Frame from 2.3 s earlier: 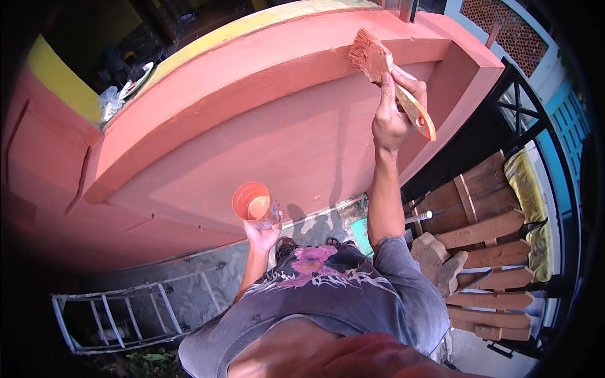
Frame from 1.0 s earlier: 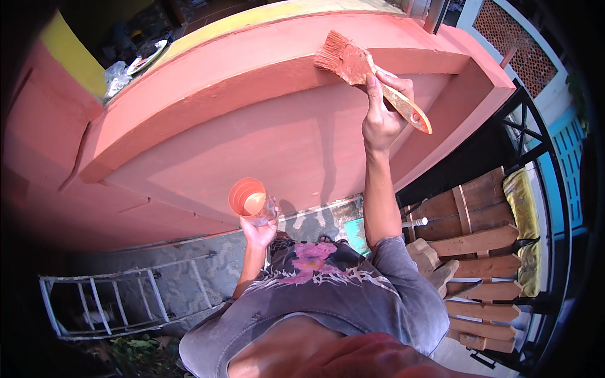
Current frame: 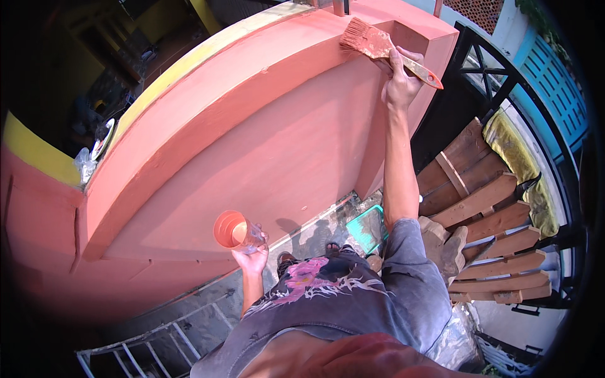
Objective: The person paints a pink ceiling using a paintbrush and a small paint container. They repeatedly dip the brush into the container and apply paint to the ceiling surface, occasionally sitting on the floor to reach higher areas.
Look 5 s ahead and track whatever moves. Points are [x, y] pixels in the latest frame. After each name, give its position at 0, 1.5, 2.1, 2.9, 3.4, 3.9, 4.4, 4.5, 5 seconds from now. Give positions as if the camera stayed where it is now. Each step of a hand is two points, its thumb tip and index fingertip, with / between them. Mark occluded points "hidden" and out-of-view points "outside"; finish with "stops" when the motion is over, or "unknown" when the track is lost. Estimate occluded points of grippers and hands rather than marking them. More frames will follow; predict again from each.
paintbrush with orange-tipped handle: [390, 52] [406, 43] [394, 52] [395, 59] [395, 64] [350, 79] [323, 97] [312, 115] [387, 53]
small plastic paint container: [237, 232] [248, 217] [248, 215] [250, 216] [251, 216] [250, 216] [249, 221] [250, 220] [251, 225]
left hand: [231, 235]/[247, 222] [242, 219]/[259, 207] [241, 217]/[260, 206] [243, 217]/[261, 206] [246, 218]/[263, 207] [244, 219]/[263, 208] [244, 224]/[260, 212] [244, 223]/[261, 211] [245, 228]/[260, 215]
right hand: [393, 50]/[398, 51] [398, 41]/[404, 38] [390, 48]/[393, 46] [388, 52]/[393, 52] [393, 63]/[396, 61] [345, 77]/[349, 73] [318, 107]/[318, 104] [311, 124]/[313, 122] [384, 53]/[387, 52]

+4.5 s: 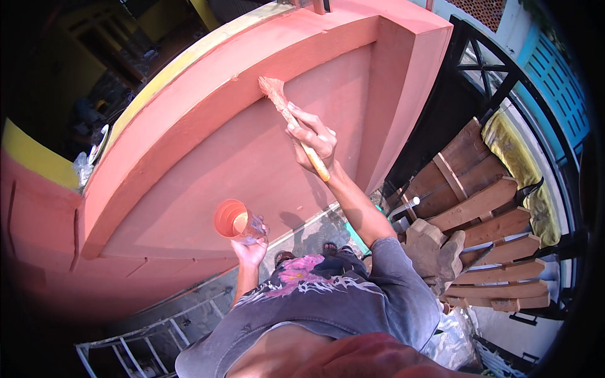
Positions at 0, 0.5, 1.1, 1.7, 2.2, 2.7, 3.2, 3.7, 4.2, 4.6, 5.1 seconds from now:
paintbrush with orange-tipped handle: [290, 119] [371, 51] [368, 53] [370, 49] [327, 56] [196, 168] [360, 73] [164, 217] [371, 69] [369, 69] [381, 72]
small plastic paint container: [238, 221] [240, 227] [236, 232] [240, 230] [237, 231] [234, 236] [237, 240] [218, 258] [201, 266] [214, 238] [227, 233]
left hand: [233, 224]/[249, 212] [234, 229]/[248, 217] [231, 235]/[244, 221] [233, 233]/[249, 220] [231, 234]/[245, 219] [230, 241]/[242, 226] [229, 245]/[243, 231] [212, 264]/[224, 248] [197, 268]/[209, 255] [211, 241]/[224, 228] [224, 233]/[239, 221]
right hand: [290, 128]/[290, 126] [367, 51]/[370, 49] [358, 51]/[365, 49] [368, 43]/[370, 45] [324, 50]/[326, 48] [195, 178]/[196, 176] [353, 71]/[360, 69] [169, 226]/[163, 222] [371, 68]/[376, 67] [363, 69]/[367, 67] [376, 71]/[383, 69]

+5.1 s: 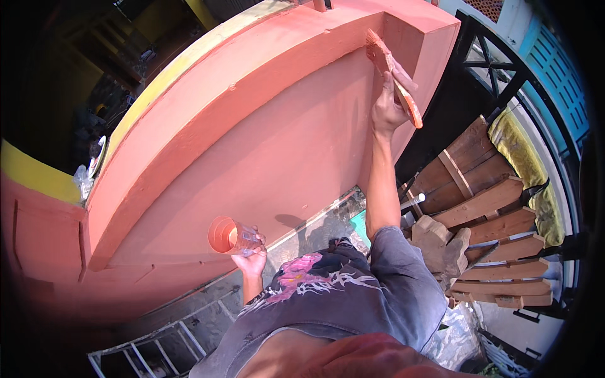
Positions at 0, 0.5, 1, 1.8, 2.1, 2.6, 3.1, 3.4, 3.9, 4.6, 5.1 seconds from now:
paintbrush with orange-tipped handle: [391, 74] [213, 195] [230, 170] [161, 298] [163, 302] [148, 326] [149, 328] [150, 327] [147, 327] [144, 325] [142, 323]
small plastic paint container: [233, 237] [233, 250] [209, 284] [189, 312] [193, 306] [181, 310] [177, 316] [174, 315] [170, 316] [171, 311] [171, 307]
left hand: [230, 238]/[245, 225] [227, 254]/[240, 239] [204, 290]/[210, 275] [183, 318]/[187, 305] [183, 310]/[188, 299] [165, 306]/[175, 298] [164, 310]/[172, 304] [161, 310]/[168, 303] [158, 310]/[163, 306] [160, 307]/[167, 301] [159, 307]/[166, 300]
right hand: [386, 72]/[393, 71] [216, 197]/[212, 197] [222, 169]/[233, 168] [158, 293]/[160, 291] [162, 297]/[161, 296] [147, 326]/[148, 324] [149, 332]/[148, 327] [150, 332]/[150, 327] [147, 330]/[146, 326] [148, 328]/[141, 324] [138, 320]/[142, 320]

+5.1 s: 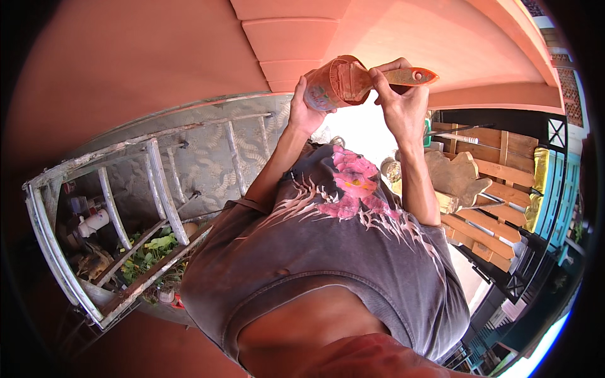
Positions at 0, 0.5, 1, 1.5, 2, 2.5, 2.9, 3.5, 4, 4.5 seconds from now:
paintbrush with orange-tipped handle: [380, 78] [380, 85] [382, 100] [400, 85] [419, 56] [418, 18] [413, 3] [391, 33] [426, 15] [421, 16]
small plastic paint container: [335, 84] [331, 91] [330, 93] [317, 81] [302, 80] [281, 94] [265, 99] stops
left hand: [299, 77]/[321, 72] [297, 79]/[320, 76] [295, 83]/[322, 80] [294, 76]/[325, 75] [298, 76]/[320, 69] [280, 88]/[300, 81] [265, 93]/[281, 85] stops
right hand: [373, 71]/[373, 75] [377, 81]/[381, 80] [370, 95]/[379, 96] [424, 88]/[417, 86] [430, 67]/[427, 61] [421, 28]/[424, 25] [412, 9]/[417, 6] [385, 32]/[390, 28] [422, 11]/[434, 7] [416, 10]/[424, 8]

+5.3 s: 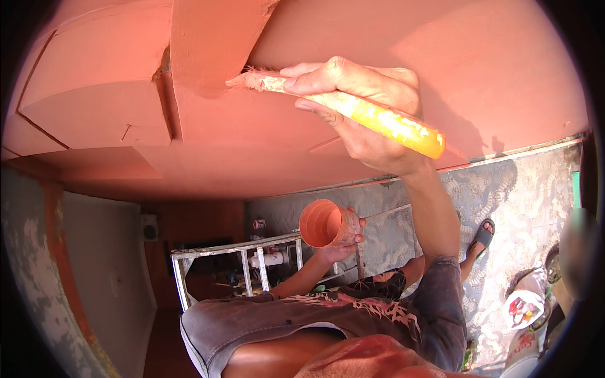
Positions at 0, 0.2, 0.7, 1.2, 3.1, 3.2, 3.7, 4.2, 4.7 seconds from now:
paintbrush with orange-tipped handle: [326, 97] [384, 101] [442, 134] [430, 118] [453, 136] [453, 132] [460, 145] [463, 143] [467, 149]
small plastic paint container: [328, 224] [329, 226] [335, 231] [334, 233] [404, 185] [404, 186] [401, 190] [395, 192] [392, 195]
left hand: [331, 216]/[350, 208] [334, 216]/[352, 208] [339, 221]/[359, 214] [344, 222]/[360, 215] [402, 191]/[413, 177] [403, 191]/[413, 178] [400, 194]/[409, 180] [394, 196]/[403, 182] [392, 197]/[400, 184]
right hand: [308, 102]/[299, 88] [379, 109]/[377, 98] [434, 136]/[434, 129] [425, 119]/[429, 110] [447, 142]/[447, 136] [446, 137]/[446, 131] [458, 145]/[460, 142] [459, 144]/[461, 142] [465, 148]/[467, 145]

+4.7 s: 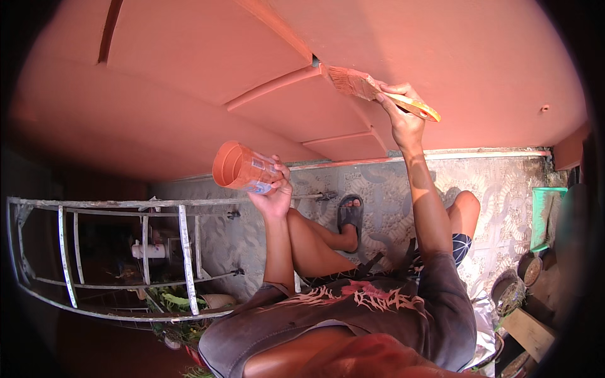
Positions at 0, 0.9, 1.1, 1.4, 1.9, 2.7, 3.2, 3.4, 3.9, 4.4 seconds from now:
paintbrush with orange-tipped handle: [382, 93] [376, 78] [372, 89] [397, 131] [380, 107] [394, 137] [390, 137] [396, 133] [388, 139] [399, 139]
left hand: [246, 173]/[261, 154] [250, 173]/[273, 154] [248, 177]/[270, 156] [255, 174]/[275, 155] [253, 180]/[272, 160] stops
right hand: [378, 91]/[382, 85] [365, 83]/[367, 76] [371, 93]/[375, 88] [392, 130]/[394, 129] [382, 110]/[385, 107] [391, 137]/[394, 135] [384, 136]/[387, 135] [393, 133]/[395, 131] [382, 136]/[384, 136] [394, 137]/[396, 135]

